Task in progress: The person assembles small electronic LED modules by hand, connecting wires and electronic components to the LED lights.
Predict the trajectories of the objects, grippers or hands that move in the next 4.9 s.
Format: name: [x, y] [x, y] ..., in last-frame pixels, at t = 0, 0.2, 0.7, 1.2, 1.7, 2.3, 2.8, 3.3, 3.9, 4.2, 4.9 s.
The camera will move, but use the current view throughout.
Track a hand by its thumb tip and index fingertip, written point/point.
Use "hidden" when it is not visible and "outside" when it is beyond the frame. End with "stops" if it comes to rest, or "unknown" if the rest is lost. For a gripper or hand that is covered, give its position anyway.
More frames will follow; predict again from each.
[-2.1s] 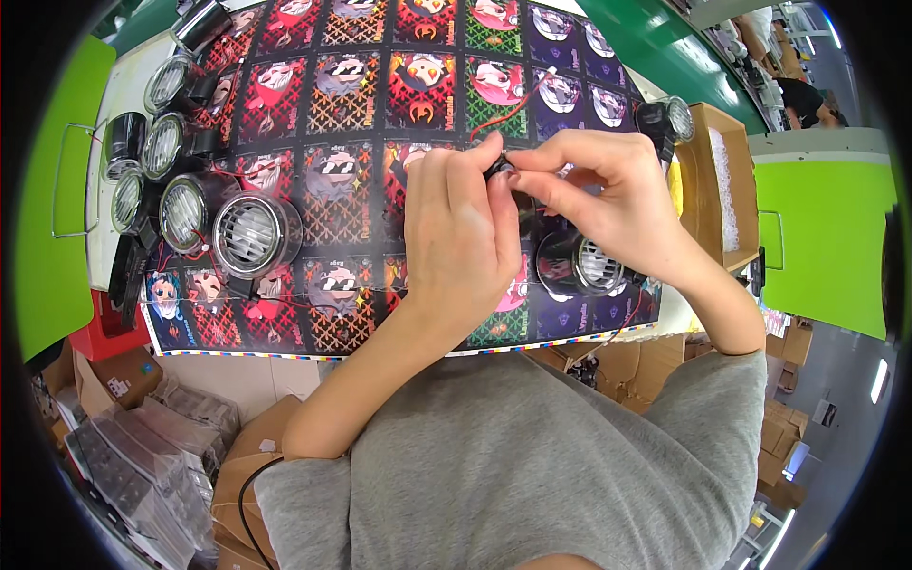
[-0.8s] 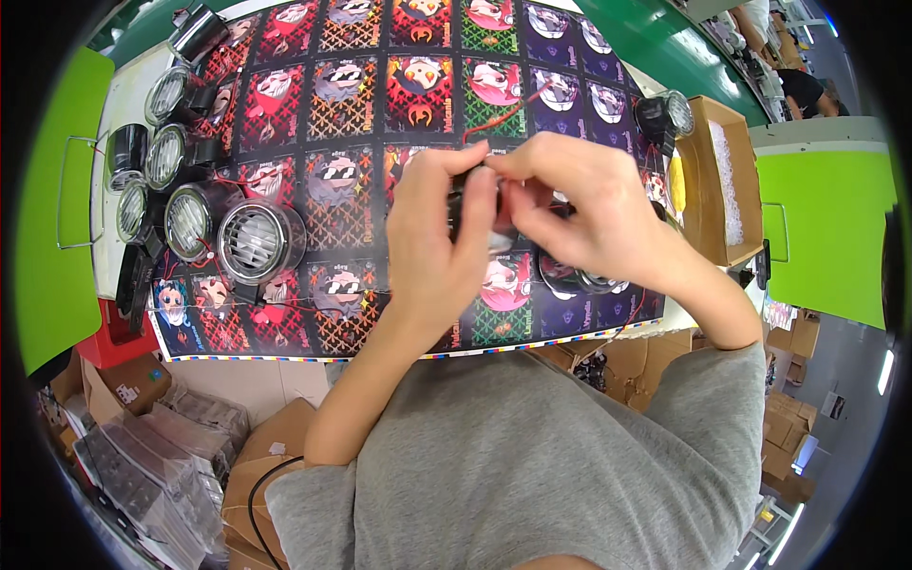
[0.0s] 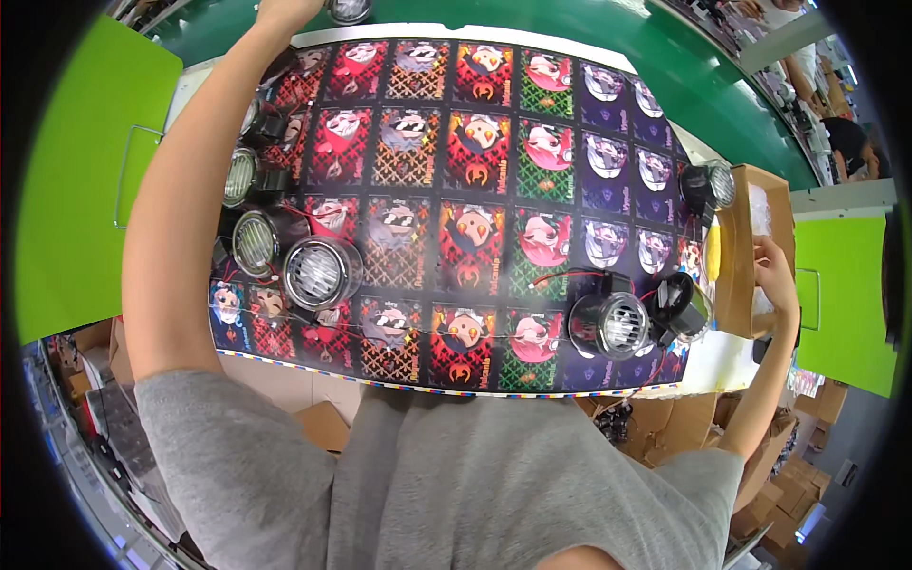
black round LED lamp with wires: [348, 9] outside stops
black round LED lamp with wires: [281, 64] [281, 64] [337, 47] hidden hidden hidden hidden [554, 238] [557, 250] [591, 251] [588, 236]
small clear plastic sleeve: hidden hidden hidden [665, 247] [635, 218] [628, 215] [614, 201] hidden hidden hidden hidden
left hand: outside [279, 2]/outside [355, 59]/[353, 18] [553, 249]/[567, 195] [617, 229]/[619, 220] [613, 227]/[618, 219] [610, 219]/[603, 211] [591, 195]/[601, 181] [568, 210]/[582, 192] [584, 209]/[587, 188] [600, 254]/[598, 184]
right hand: [745, 258]/[745, 244] [741, 253]/[744, 252] [759, 250]/[762, 257] [669, 256]/[671, 241] [645, 226]/[648, 205] [639, 220]/[639, 198] [640, 205]/[629, 170] [643, 154]/[652, 145] [633, 163]/[630, 118] [605, 212]/[597, 197] [614, 216]/[612, 199]

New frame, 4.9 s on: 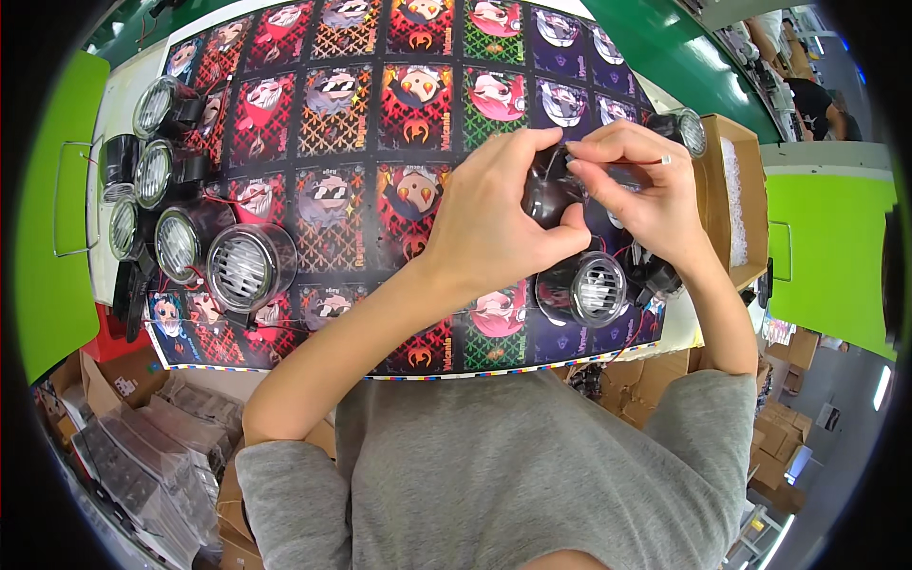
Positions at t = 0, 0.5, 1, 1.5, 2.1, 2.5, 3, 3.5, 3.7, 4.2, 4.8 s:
black round LED lamp with wires: [553, 191] [562, 195] [544, 197] [529, 208] [532, 203] [500, 186] [429, 136] [429, 154] [440, 161] [456, 160] [449, 163]
small clear plastic sleeve: hidden hidden hidden hidden hidden hidden hidden hidden hidden [556, 81] [535, 76]
left hand: [563, 211]/[557, 134] [567, 214]/[552, 134] [551, 172]/[538, 145] [524, 149]/[529, 141] [519, 156]/[524, 141] [519, 142]/[507, 123] [464, 138]/[442, 46] [436, 37]/[461, 28] [475, 37]/[501, 27] [527, 74]/[524, 61] [518, 64]/[487, 21]
right hand: [577, 168]/[575, 149] [568, 167]/[569, 155] [557, 162]/[564, 150] [544, 167]/[553, 155] [538, 168]/[564, 163] [612, 159]/[615, 98] [716, 199]/[716, 199] [714, 194]/[711, 194] [736, 192]/[738, 185] [567, 88]/[564, 66] [559, 85]/[546, 48]

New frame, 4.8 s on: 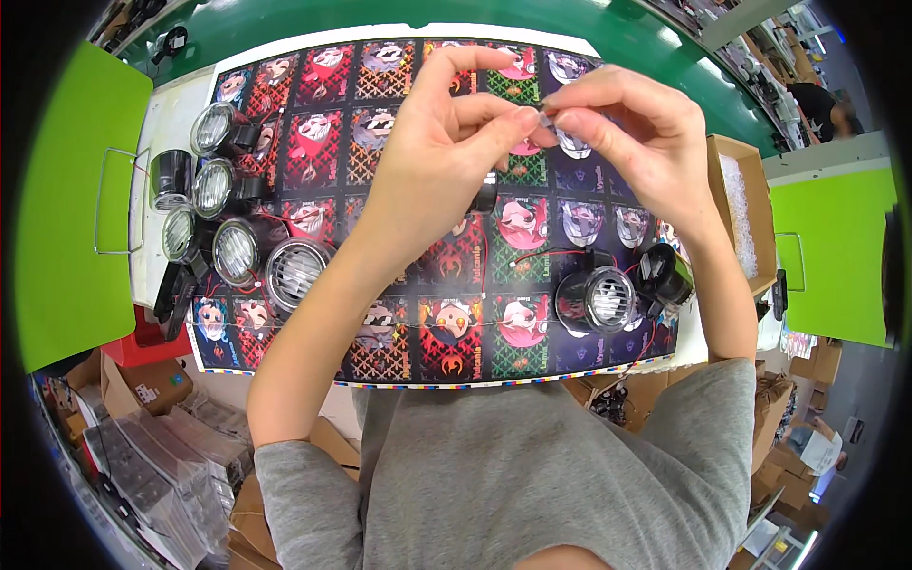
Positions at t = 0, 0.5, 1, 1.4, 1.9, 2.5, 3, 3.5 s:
black round LED lamp with wires: [479, 191] [480, 170] [465, 167] [467, 162] [473, 174] [470, 186] [465, 195] [471, 197]
left hand: [530, 109]/[505, 73] [490, 172]/[484, 152] [492, 201]/[466, 159] [477, 197]/[455, 165] [480, 202]/[470, 170] [439, 184]/[450, 178] [434, 184]/[445, 189] [421, 176]/[442, 180]
right hand: [563, 124]/[552, 95] [544, 76]/[547, 73] [494, 152]/[480, 156] [487, 182]/[480, 177] [494, 177]/[491, 162] [452, 194]/[453, 176] [450, 196]/[460, 185] [459, 190]/[444, 174]

